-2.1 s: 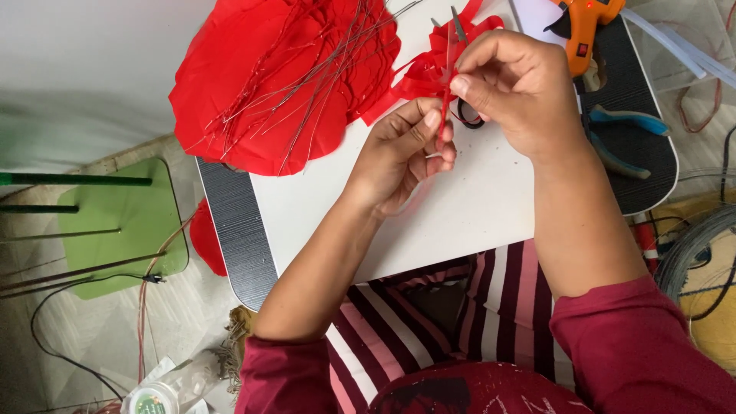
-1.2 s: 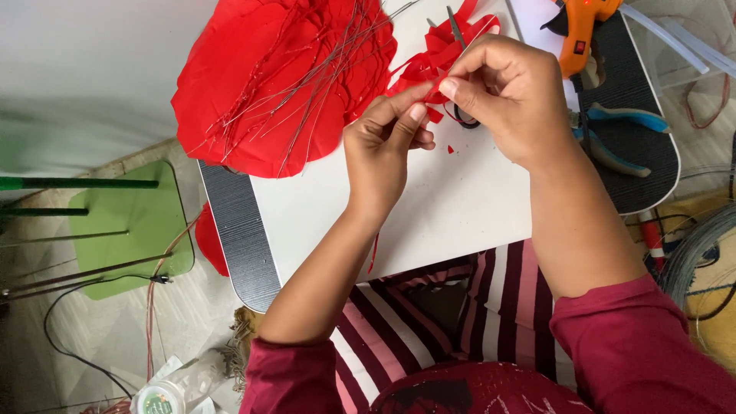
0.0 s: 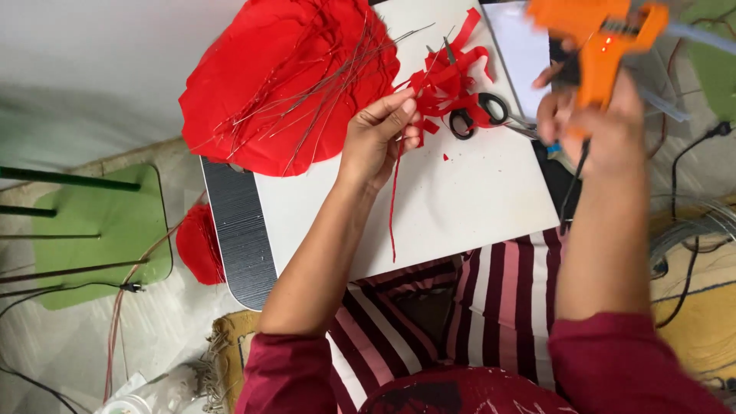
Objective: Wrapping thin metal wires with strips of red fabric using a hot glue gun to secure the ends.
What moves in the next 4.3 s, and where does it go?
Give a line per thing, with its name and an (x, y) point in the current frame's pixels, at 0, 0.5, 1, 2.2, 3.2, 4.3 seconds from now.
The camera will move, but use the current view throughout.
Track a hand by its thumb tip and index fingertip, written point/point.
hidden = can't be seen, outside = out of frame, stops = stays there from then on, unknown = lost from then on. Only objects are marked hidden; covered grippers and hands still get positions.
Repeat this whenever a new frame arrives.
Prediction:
orange hot glue gun: (600, 34) (506, 119) (501, 119) (519, 112) (544, 102) (550, 36)
right hand: (564, 114)/(564, 58) (489, 157)/(494, 138) (489, 157)/(496, 138) (501, 149)/(515, 126) (516, 141)/(547, 96) (545, 33)/(575, 67)

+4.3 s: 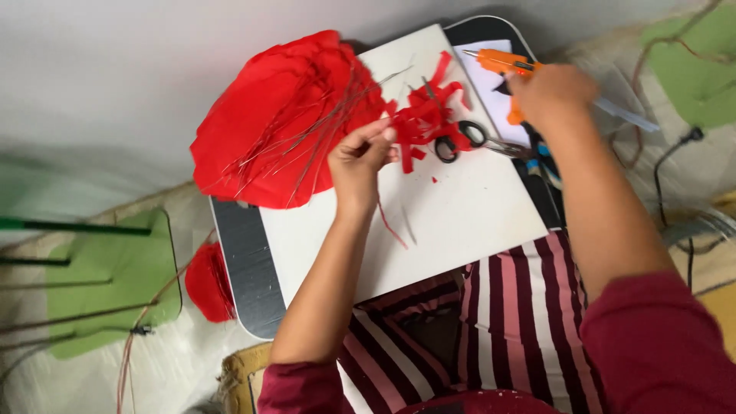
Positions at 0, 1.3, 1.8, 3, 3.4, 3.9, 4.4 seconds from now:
thin wire wrapped in red fabric: (377, 168) (392, 158) (400, 170) (400, 158) (403, 164) (401, 150) (397, 152)
left hand: (392, 134)/(387, 122) (395, 146)/(395, 136) (399, 149)/(407, 139) (410, 141)/(407, 121) (405, 145)/(406, 128) (413, 148)/(408, 129) (405, 145)/(402, 124)
right hand: (508, 67)/(541, 93) (421, 123)/(425, 129) (419, 122)/(425, 128) (427, 117)/(434, 120) (452, 102)/(442, 130) (415, 135)/(427, 129) (420, 130)/(427, 134)

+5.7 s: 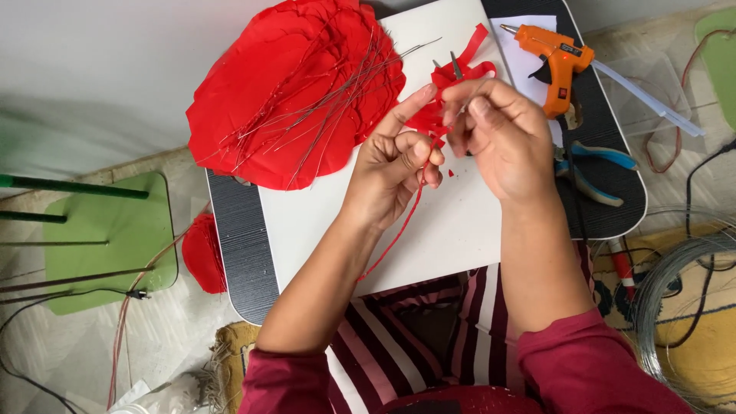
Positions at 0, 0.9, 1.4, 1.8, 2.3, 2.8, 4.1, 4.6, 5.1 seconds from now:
thin wire wrapped in red fabric: (422, 175) (447, 164) (451, 154) (443, 147) (448, 151) (434, 161) (441, 150) (454, 187) (433, 200)
left hand: (428, 145)/(427, 94) (460, 164)/(457, 146) (450, 158)/(456, 150) (442, 152)/(446, 144) (445, 152)/(454, 144) (442, 150)/(457, 146) (451, 153)/(462, 154) (459, 184)/(480, 175) (440, 165)/(450, 178)
right hand: (473, 104)/(449, 95) (450, 133)/(458, 112) (459, 136)/(464, 125) (504, 93)/(470, 116) (466, 123)/(477, 130) (452, 123)/(456, 108) (446, 124)/(457, 128) (465, 154)/(458, 157) (453, 136)/(448, 140)

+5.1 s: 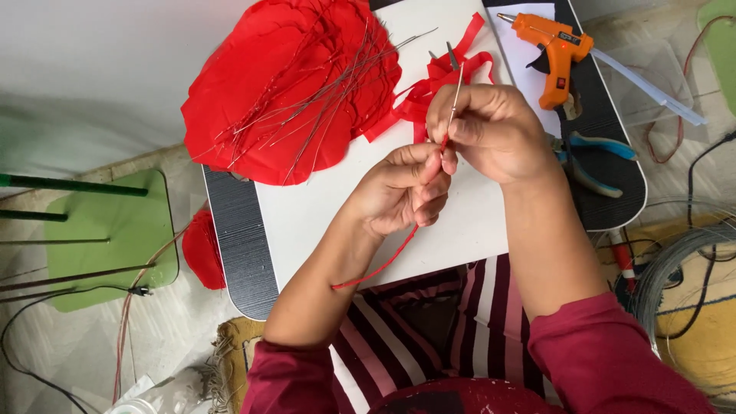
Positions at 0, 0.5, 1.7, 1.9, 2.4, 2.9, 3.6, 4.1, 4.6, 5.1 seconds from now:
thin wire wrapped in red fabric: (429, 193) (430, 185) (424, 159) (425, 158) (425, 160) (405, 142) (353, 122) (353, 125) (448, 97) (483, 84)
left hand: (436, 158)/(447, 171) (435, 147)/(452, 158) (446, 134)/(456, 135) (446, 135)/(451, 125) (443, 133)/(448, 122) (410, 113)/(419, 111) (352, 91)/(366, 90) (351, 89)/(367, 81) (422, 129)/(442, 121) (421, 141)/(441, 123)
right hand: (448, 128)/(443, 133) (439, 130)/(435, 134) (439, 111)/(435, 118) (451, 93)/(430, 115) (439, 99)/(433, 104) (557, 31)/(534, 40) (467, 71)/(481, 72) (468, 67)/(470, 105) (518, 40)/(497, 52) (538, 32)/(516, 45)

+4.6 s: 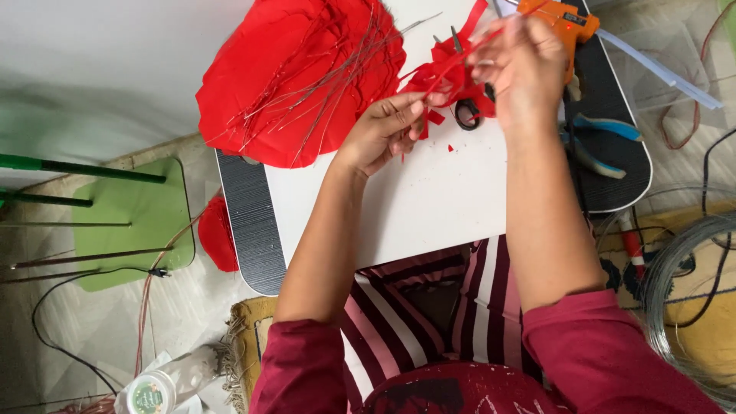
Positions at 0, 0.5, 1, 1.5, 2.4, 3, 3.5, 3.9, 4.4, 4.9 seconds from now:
thin wire wrapped in red fabric: (446, 76) (481, 63) (473, 63) (441, 69) (383, 78) (377, 77) hidden hidden hidden hidden
left hand: (420, 108)/(441, 100) (421, 121)/(441, 103) (387, 119)/(412, 117) (306, 68)/(319, 65) (332, 104)/(328, 119) (384, 84)/(392, 84) (271, 93)/(254, 76) (400, 110)/(416, 101) (403, 89)/(407, 106) (332, 99)/(324, 78)
right hand: (513, 17)/(494, 30) (534, 9)/(513, 23) (534, 5)/(508, 20) (496, 27)/(487, 39) (443, 58)/(439, 54) (391, 112)/(389, 118) (437, 64)/(424, 67) (479, 34)/(468, 49) (466, 43)/(461, 90) (448, 55)/(457, 73)

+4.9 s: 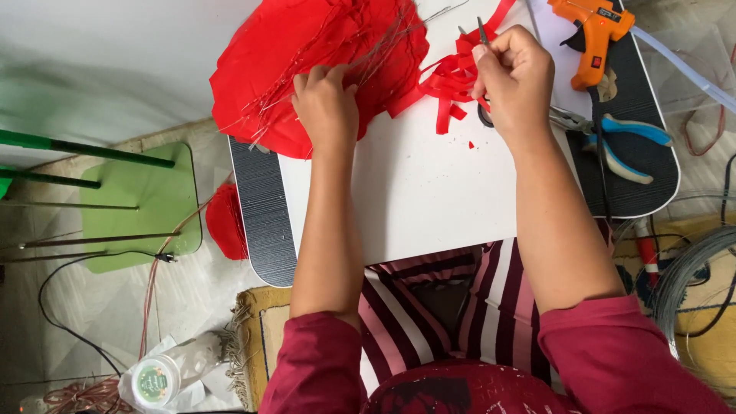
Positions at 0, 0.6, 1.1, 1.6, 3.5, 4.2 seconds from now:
thin bare metal wire: hidden (363, 73) (355, 73) (331, 56) (369, 58) (312, 70)
bunch of red fabric strips: (458, 76) (458, 76) (458, 76) (459, 76) (490, 26) (484, 43)
left hand: (350, 90)/(343, 67) (346, 86)/(349, 83) (348, 95)/(344, 93) (339, 62)/(334, 54) (393, 62)/(404, 57) (325, 71)/(314, 52)
right hand: (478, 48)/(487, 68) (538, 24)/(531, 17) (530, 30)/(524, 23) (457, 43)/(460, 33) outside (503, 4)/(519, 3)

